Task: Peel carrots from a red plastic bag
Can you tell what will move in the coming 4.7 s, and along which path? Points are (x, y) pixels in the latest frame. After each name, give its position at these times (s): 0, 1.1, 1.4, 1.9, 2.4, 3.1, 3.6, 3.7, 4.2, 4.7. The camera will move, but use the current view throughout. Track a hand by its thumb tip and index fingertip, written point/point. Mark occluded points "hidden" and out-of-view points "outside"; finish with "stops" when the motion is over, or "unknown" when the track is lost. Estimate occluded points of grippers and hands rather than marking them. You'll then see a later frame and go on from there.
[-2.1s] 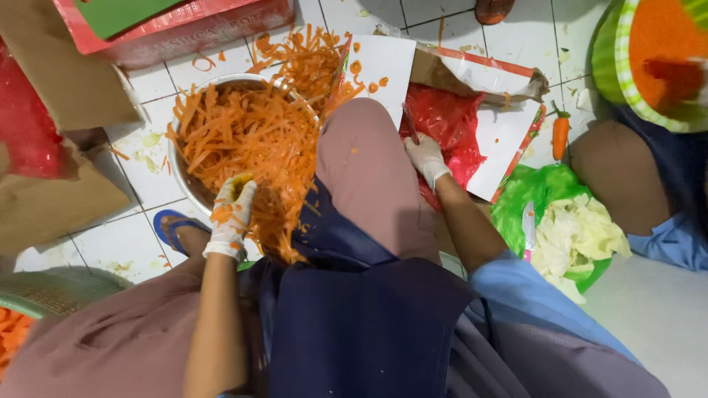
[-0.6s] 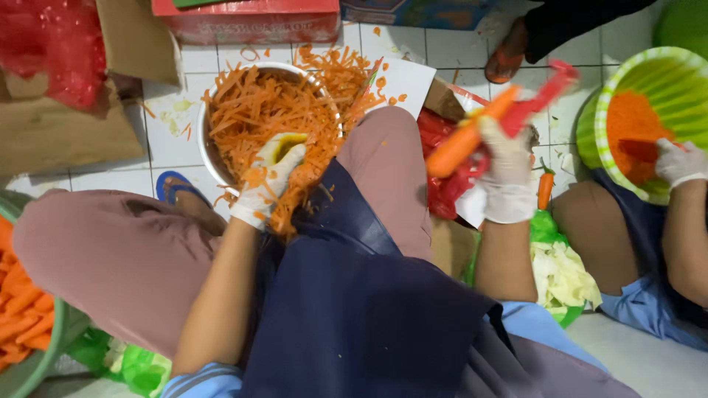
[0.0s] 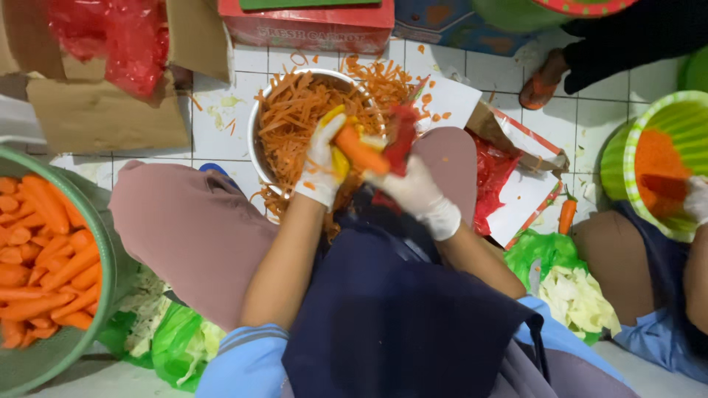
red vegetable peeler: (398, 149) (356, 113) (339, 178) (330, 182) (322, 182) (356, 121) (343, 131) (357, 110) stops
slender carrot: (361, 151) (330, 157) (316, 148) (310, 148) (313, 147) (320, 154) (318, 159) (321, 158) (322, 158) (328, 160)
left hand: (343, 120)/(343, 111) (329, 118)/(337, 126) (303, 114)/(318, 115) (300, 117)/(315, 116) (305, 122)/(318, 120) (317, 127)/(329, 133) (313, 130)/(320, 124) (316, 131)/(328, 122) (319, 135)/(332, 136) (327, 126)/(335, 119)
right hand: (350, 176)/(360, 153) (359, 137)/(367, 120) (341, 199)/(350, 189) (337, 202)/(346, 198) (339, 204)/(345, 199) (354, 144)/(365, 137) (349, 158)/(361, 164) (356, 130)/(368, 130) (361, 125)/(371, 130) (362, 141)/(375, 125)

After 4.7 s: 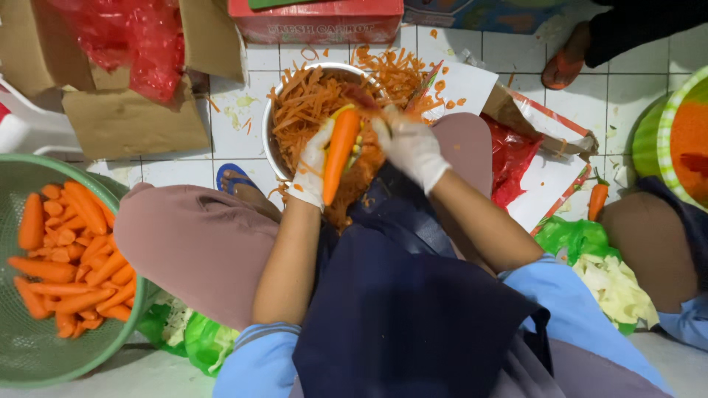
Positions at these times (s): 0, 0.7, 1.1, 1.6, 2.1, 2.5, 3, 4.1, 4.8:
red vegetable peeler: (370, 105) (373, 109) (379, 93) (382, 112) (369, 116) (337, 160) (340, 166) (365, 114) (344, 136)
slender carrot: (340, 154) (335, 146) (344, 153) (87, 23) (244, 93) (322, 138) (326, 138) (335, 141) (320, 142)
left hand: (336, 120)/(345, 113) (329, 124)/(341, 119) (338, 131)/(357, 127) outside (213, 60)/(251, 60) (309, 114)/(339, 120) (312, 118)/(343, 122) (340, 152)/(337, 132) (334, 148)/(333, 138)
right hand: (372, 133)/(385, 116) (379, 142)/(390, 138) (382, 126)/(393, 121) (382, 136)/(396, 124) (377, 144)/(378, 130) (361, 186)/(363, 175) (360, 187)/(363, 175) (374, 139)/(381, 128) (353, 164)/(362, 146)

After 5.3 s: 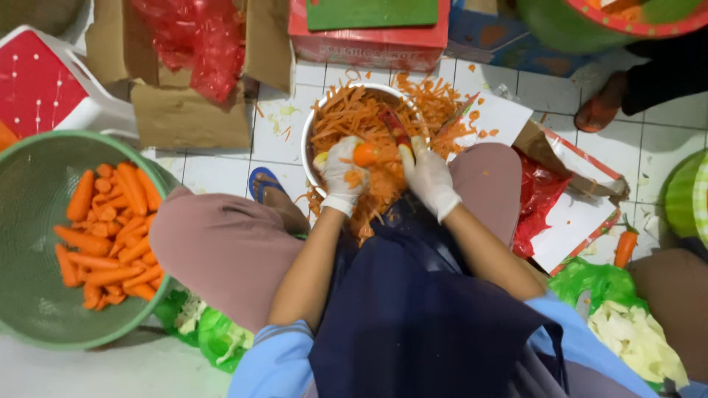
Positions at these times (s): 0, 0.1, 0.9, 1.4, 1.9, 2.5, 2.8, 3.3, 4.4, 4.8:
red vegetable peeler: (398, 134) (385, 144) (427, 126) (399, 145) (426, 129) (423, 144) (410, 144) (396, 136) (507, 106) (617, 48)
slender carrot: (363, 156) (360, 150) (388, 173) (376, 165) (380, 166) (389, 148) (371, 155) (372, 161) (479, 84) hidden
left hand: (361, 165)/(368, 150) (356, 159)/(358, 145) (402, 182)/(388, 143) (380, 178)/(377, 152) (363, 173)/(366, 173) (363, 158)/(363, 149) (389, 165)/(376, 140) (379, 179)/(376, 153) (371, 162)/(371, 152) (370, 162)/(373, 151)
right hand: (402, 156)/(412, 149) (390, 167)/(399, 153) (422, 153)/(431, 137) (408, 171)/(414, 158) (423, 151)/(432, 139) (395, 182)/(411, 158) (408, 169)/(409, 165) (400, 162)/(407, 150) (474, 112)/(475, 117) (639, 20)/(619, 38)

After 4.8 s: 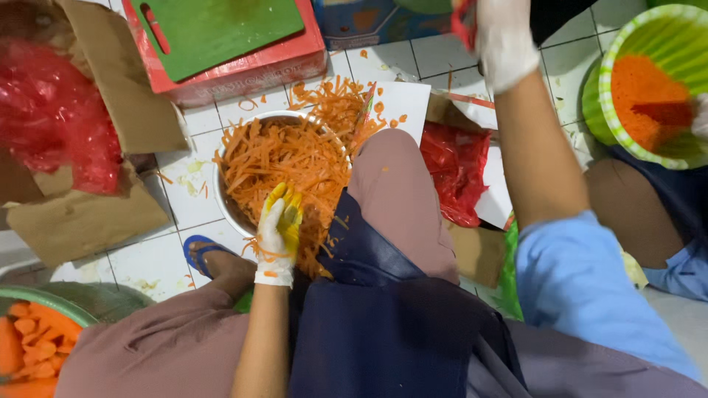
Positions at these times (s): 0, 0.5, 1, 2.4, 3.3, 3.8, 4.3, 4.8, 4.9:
red vegetable peeler: (464, 22) hidden hidden (518, 99) (545, 150) (602, 107) (540, 128) (487, 147) (472, 149)
red plastic bag: (455, 168) (455, 168) (455, 168) (476, 164) (475, 166) (499, 180) (508, 168) (504, 175) (500, 177)
left hand: (281, 209)/(282, 194) (16, 318)/(19, 301) (165, 250)/(175, 235) (479, 157)/(437, 130) (485, 222)/(481, 199) (477, 309)/(459, 299) (488, 313)/(474, 295) (482, 303)/(476, 289) (474, 300)/(469, 278)
right hand: outside/(461, 12) (474, 171)/(471, 162) (443, 184)/(438, 170) (508, 122)/(503, 117) (525, 179)/(529, 169) (595, 122)/(589, 100) (606, 90)/(606, 105) (476, 147)/(471, 155) (454, 146)/(453, 153)

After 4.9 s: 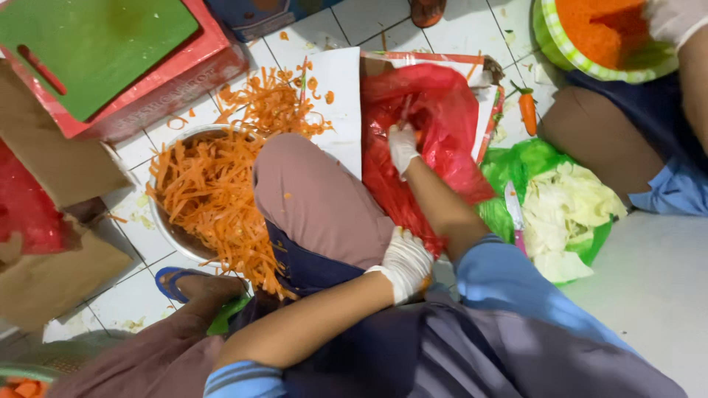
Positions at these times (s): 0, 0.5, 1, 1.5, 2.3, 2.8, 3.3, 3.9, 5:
red vegetable peeler: (404, 114) hidden hidden hidden (338, 184) (286, 194) (214, 232) (205, 183) (191, 189)
thick carrot: hidden hidden hidden hidden (295, 183) (174, 194) (168, 202) (213, 220) (195, 230)
red plastic bag: (425, 144) (409, 142) stops
left hand: (434, 275)/(428, 252) (277, 225)/(268, 190) (198, 290)/(185, 263) (211, 283)/(196, 253) (273, 186)/(261, 158) (126, 181)/(134, 170) (117, 191)/(147, 181) (177, 199)/(209, 194) (166, 213)/(194, 205)
right hand: (383, 116)/(387, 123) (382, 137)/(393, 131) (400, 106)/(386, 110) (393, 131)/(398, 128) (303, 192)/(307, 170) (265, 208)/(280, 187) (234, 249)/(227, 231) (225, 206)/(239, 191) (216, 215)/(229, 203)

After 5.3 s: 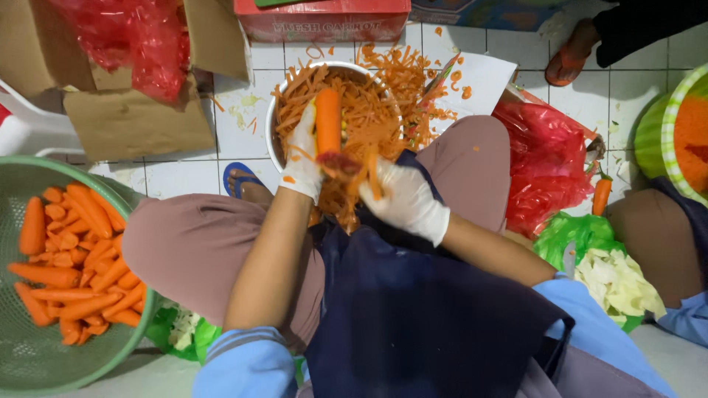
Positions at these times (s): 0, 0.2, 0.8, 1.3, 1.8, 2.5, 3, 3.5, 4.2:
red vegetable peeler: (346, 166) (360, 116) (380, 100) (374, 109) (370, 121) (393, 99) (381, 96) (376, 96) (375, 109)
thick carrot: (329, 129) (339, 143) (344, 150) (342, 145) (340, 148) (340, 154) (340, 150) (339, 149) (335, 144)
left hand: (319, 114)/(324, 108) (336, 116)/(345, 114) (335, 121)/(357, 134) (338, 116)/(354, 120) (334, 122)/(340, 112) (336, 122)/(344, 116) (336, 122)/(345, 118) (336, 117)/(355, 124) (325, 118)/(337, 115)
right hand: (362, 185)/(368, 175) (370, 151)/(381, 154) (380, 126)/(392, 119) (375, 136)/(392, 140) (376, 148)/(391, 149) (393, 126)/(407, 125) (379, 120)/(395, 125) (384, 128)/(392, 122) (388, 147)/(395, 142)

